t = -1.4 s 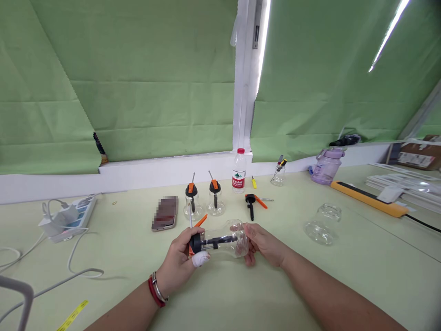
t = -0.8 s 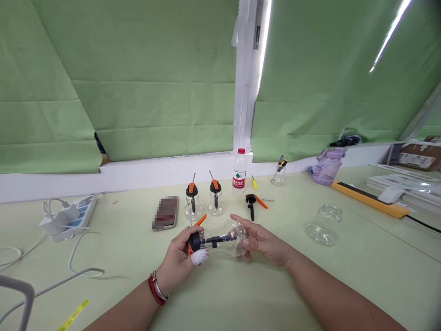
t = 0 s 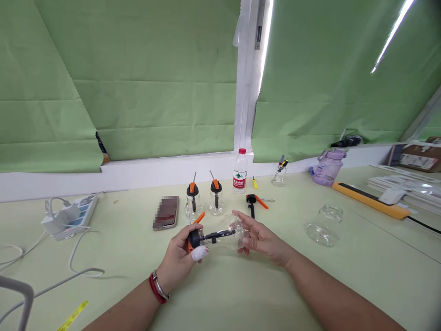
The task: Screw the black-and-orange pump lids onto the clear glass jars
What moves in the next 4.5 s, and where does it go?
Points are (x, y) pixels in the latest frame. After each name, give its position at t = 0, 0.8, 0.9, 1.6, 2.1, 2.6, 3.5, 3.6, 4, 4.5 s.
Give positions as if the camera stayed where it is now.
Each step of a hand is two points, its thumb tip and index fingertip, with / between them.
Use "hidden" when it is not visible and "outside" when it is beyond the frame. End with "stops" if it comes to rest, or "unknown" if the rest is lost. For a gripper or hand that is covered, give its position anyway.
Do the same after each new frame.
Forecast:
right hand: (243, 239)/(234, 212) (243, 241)/(235, 212) (243, 237)/(233, 215) (243, 241)/(234, 212) (247, 230)/(232, 231) (245, 235)/(231, 219) (242, 231)/(231, 218) (243, 227)/(230, 225) (243, 238)/(235, 210) (243, 230)/(231, 218)

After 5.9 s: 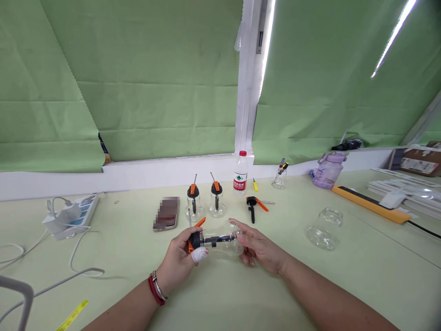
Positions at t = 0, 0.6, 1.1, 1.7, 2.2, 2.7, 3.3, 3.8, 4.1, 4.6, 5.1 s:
black-and-orange pump lid: (196, 240) (198, 244) (218, 230) (232, 205) (238, 195) (235, 185) stops
clear glass jar: (225, 240) (223, 255) (227, 253) (232, 224) (237, 211) (234, 200) stops
black-and-orange pump lid: (252, 203) (252, 203) (252, 203) (252, 203) (252, 203) (252, 203) (242, 224) (211, 259) (209, 257) (202, 247) (194, 237)
clear glass jar: (325, 230) (325, 230) (325, 230) (325, 230) (325, 230) (325, 230) (325, 230) (325, 230) (305, 226) (280, 221) (240, 231)
left hand: (208, 247)/(205, 231) (206, 250)/(199, 225) (212, 263)/(202, 229) (209, 260)/(208, 231) (208, 259)/(210, 233) (208, 259)/(211, 234) (209, 256)/(210, 234) (219, 277)/(222, 250) (217, 273)/(218, 248) (213, 255)/(211, 238) (203, 242)/(201, 227)
right hand: (238, 234)/(230, 221) (234, 270)/(224, 236) (231, 279)/(225, 236) (241, 234)/(239, 222) (236, 236)/(233, 217) (246, 225)/(246, 213) (252, 240)/(252, 235) (236, 258)/(236, 251) (298, 198)/(302, 192) (277, 207)/(279, 195) (239, 249)/(237, 216)

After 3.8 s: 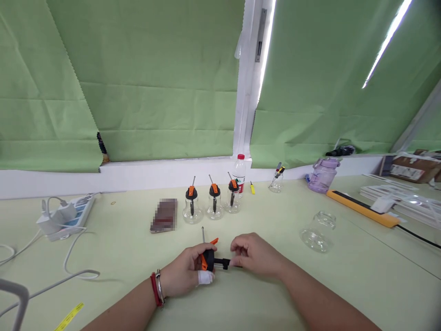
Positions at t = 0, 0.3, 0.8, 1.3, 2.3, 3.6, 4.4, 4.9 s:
black-and-orange pump lid: (209, 260) (207, 258) (200, 248) (193, 238) (187, 232) (200, 245) (199, 244) (197, 242)
clear glass jar: (318, 233) (300, 229) (277, 224) (238, 233) (249, 221) (229, 245) (229, 245) (226, 243)
left hand: (216, 279)/(219, 252) (214, 275)/(215, 250) (210, 257)/(208, 240) (201, 244)/(199, 229) (195, 234)/(192, 223) (210, 256)/(210, 236) (210, 256)/(208, 237) (208, 253)/(205, 235)
right hand: (233, 260)/(233, 254) (294, 201)/(298, 196) (273, 210)/(276, 199) (236, 251)/(235, 219) (252, 232)/(252, 211) (241, 264)/(231, 227) (243, 228)/(232, 231) (242, 240)/(231, 223)

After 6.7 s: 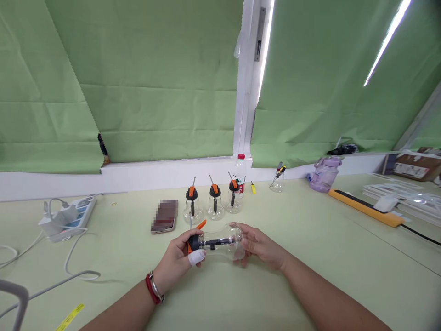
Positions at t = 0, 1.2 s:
right hand: (242, 239)/(230, 225) (245, 230)/(229, 233)

